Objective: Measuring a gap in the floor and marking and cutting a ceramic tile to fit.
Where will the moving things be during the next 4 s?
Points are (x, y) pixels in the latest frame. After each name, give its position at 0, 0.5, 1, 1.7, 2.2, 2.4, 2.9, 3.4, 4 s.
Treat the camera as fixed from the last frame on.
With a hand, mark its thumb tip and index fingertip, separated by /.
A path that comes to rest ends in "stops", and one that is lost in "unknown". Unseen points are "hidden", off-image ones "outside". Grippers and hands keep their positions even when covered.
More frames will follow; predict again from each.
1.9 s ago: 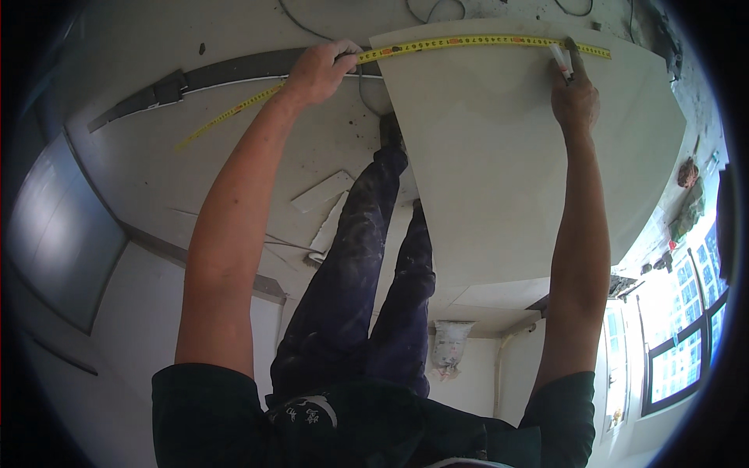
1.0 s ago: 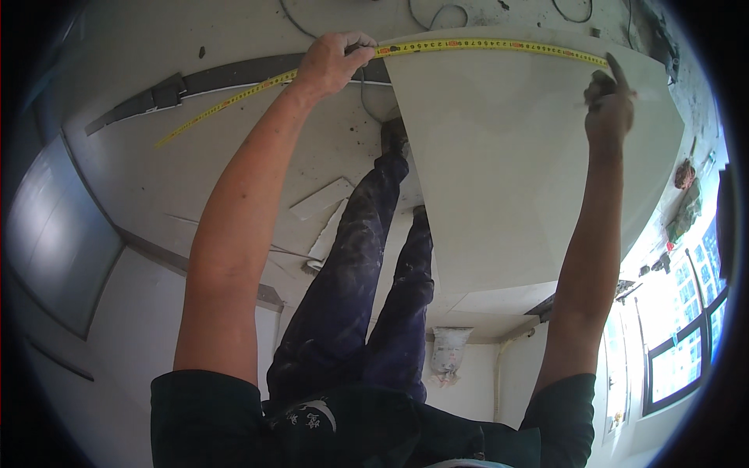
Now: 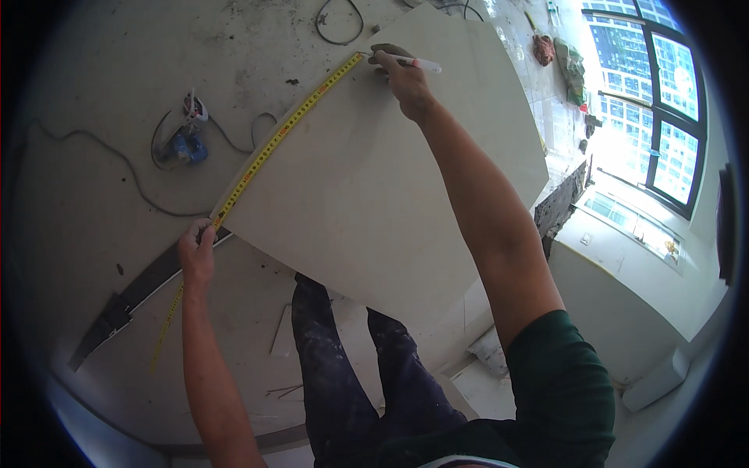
yellow measuring tape strip: (234, 197) (234, 199) (238, 207) (235, 207) (194, 261) (176, 286) (163, 288) (175, 323) (372, 263)
white marker pen with red band: (408, 62) (401, 58) (402, 62) (409, 83) (480, 292) (493, 331) (467, 391) (523, 359) (591, 266)
left hand: (210, 228)/(211, 226) (211, 225)/(213, 226) (215, 228)/(218, 230) (207, 232)/(210, 233) (158, 306)/(161, 313) (150, 351)/(156, 352) (174, 345)/(173, 353) (192, 363)/(194, 375) (385, 304)/(380, 314)
right hand: (378, 53)/(371, 50) (369, 54)/(363, 53) (372, 57)/(368, 58) (381, 74)/(377, 77) (466, 280)/(464, 277) (483, 334)/(479, 331) (459, 393)/(456, 388) (512, 356)/(508, 356) (585, 257)/(580, 254)

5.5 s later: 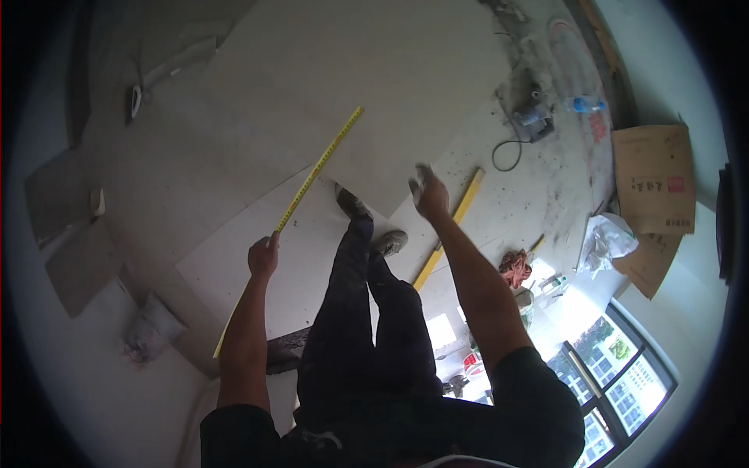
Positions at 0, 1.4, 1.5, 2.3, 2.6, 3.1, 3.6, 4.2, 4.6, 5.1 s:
yellow measuring tape strip: (288, 215) (298, 160) (298, 160) (299, 159) (298, 160) (299, 160) (367, 211) (342, 236) (255, 184) (232, 41)
white marker pen with red band: (419, 187) (353, 128) (353, 128) (378, 87) (374, 90) (374, 83) (450, 149) (468, 188) (379, 170) (356, 84)
left hand: (275, 231)/(273, 247) (295, 163)/(296, 163) (296, 164)/(296, 163) (294, 163)/(294, 168) (292, 163)/(292, 167) (295, 165)/(296, 169) (364, 211)/(363, 214) (365, 225)/(363, 224) (260, 182)/(259, 180) (229, 41)/(231, 39)
right hand: (411, 183)/(418, 166) (346, 131)/(337, 116) (346, 131)/(337, 116) (359, 86)/(356, 82) (355, 86)/(354, 82) (356, 84)/(354, 83) (434, 146)/(431, 140) (459, 190)/(460, 189) (362, 166)/(364, 173) (347, 75)/(346, 82)

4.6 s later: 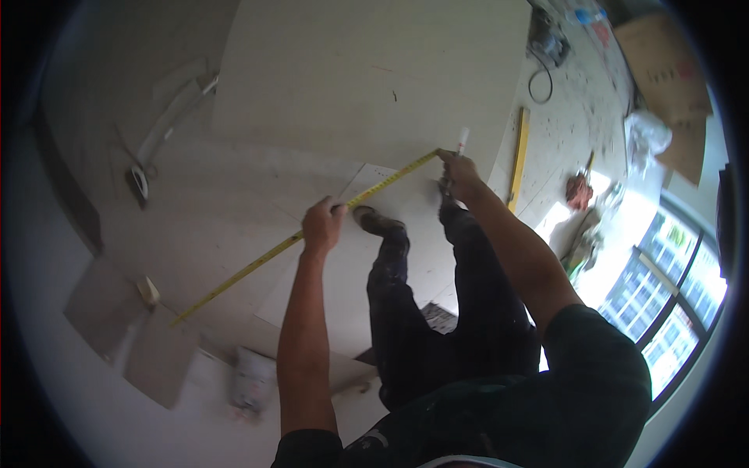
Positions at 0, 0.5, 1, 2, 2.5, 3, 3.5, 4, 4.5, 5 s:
yellow measuring tape strip: (339, 208) (241, 70) (260, 18) (266, 24) (264, 25) (243, 87) (242, 92) (200, 159) (155, 212) (87, 236)
white marker pen with red band: (460, 147) (398, 69) (432, 54) (427, 53) (422, 51) (402, 113) (238, 162) (150, 188) (132, 239) (111, 297)
left hand: (346, 204)/(341, 203) (237, 71)/(235, 70) (237, 21)/(233, 21) (243, 18)/(241, 20) (241, 21)/(239, 23) (224, 79)/(223, 79) (211, 121)/(212, 118) (144, 186)/(151, 191) (120, 227)/(122, 223) (81, 276)/(87, 271)
right hand: (441, 149)/(445, 155) (384, 62)/(386, 70) (398, 44)/(400, 57) (417, 35)/(416, 38) (409, 35)/(411, 39) (392, 95)/(395, 95) (244, 166)/(257, 174) (148, 199)/(162, 201) (129, 250)/(145, 249) (107, 305)/(120, 300)

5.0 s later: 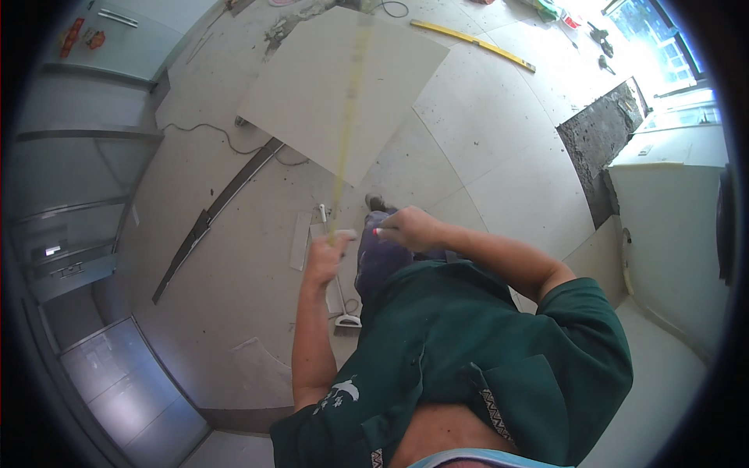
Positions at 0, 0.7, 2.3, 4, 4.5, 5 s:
yellow measuring tape strip: (339, 193) (324, 215) (361, 283) hidden hidden (374, 294)
white marker pen with red band: (382, 230) (345, 200) hidden hidden hidden hidden
left hand: (352, 238)/(355, 247) (319, 241)/(329, 241) (359, 305)/(360, 307) unknown
right hand: (382, 234)/(389, 233) (346, 185)/(345, 189) (423, 191)/(432, 189) (410, 138)/(421, 145) (352, 158)/(370, 156) (316, 180)/(327, 187)

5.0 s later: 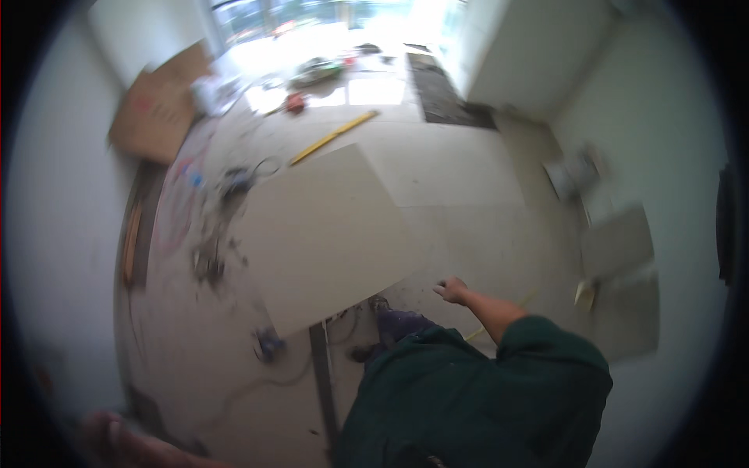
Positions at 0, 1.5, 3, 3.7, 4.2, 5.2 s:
blue and silver corded tile cutter: (268, 343) (268, 343) (261, 341) (266, 358) (342, 326) (380, 249)
right hand: (433, 289)/(437, 288) (432, 286)/(436, 289) (348, 388)/(350, 380) (294, 373)/(292, 376) (370, 347)/(370, 343) (420, 255)/(415, 259)

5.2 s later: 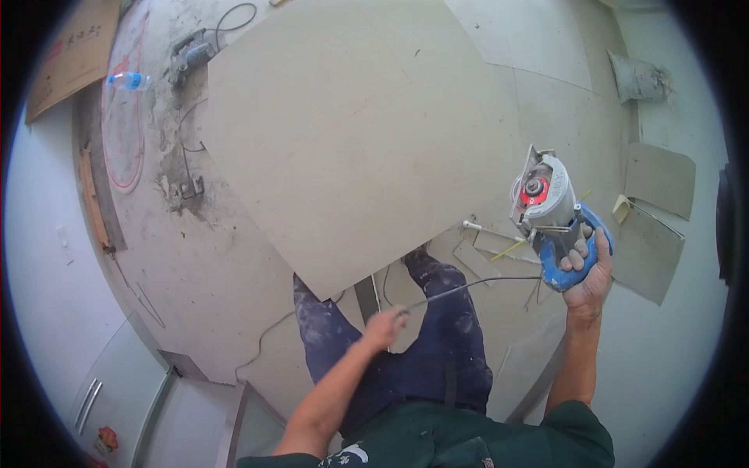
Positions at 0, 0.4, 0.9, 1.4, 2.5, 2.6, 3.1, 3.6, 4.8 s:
blue and silver corded tile cutter: (557, 216) (548, 193) (488, 14) outside outside outside stops
left hand: (407, 319)/(407, 314) (359, 256)/(366, 250) (359, 165)/(328, 107) (364, 168)/(330, 111) unknown
right hand: (602, 230)/(588, 228) (625, 220)/(607, 215) outside outside outside outside outside stops

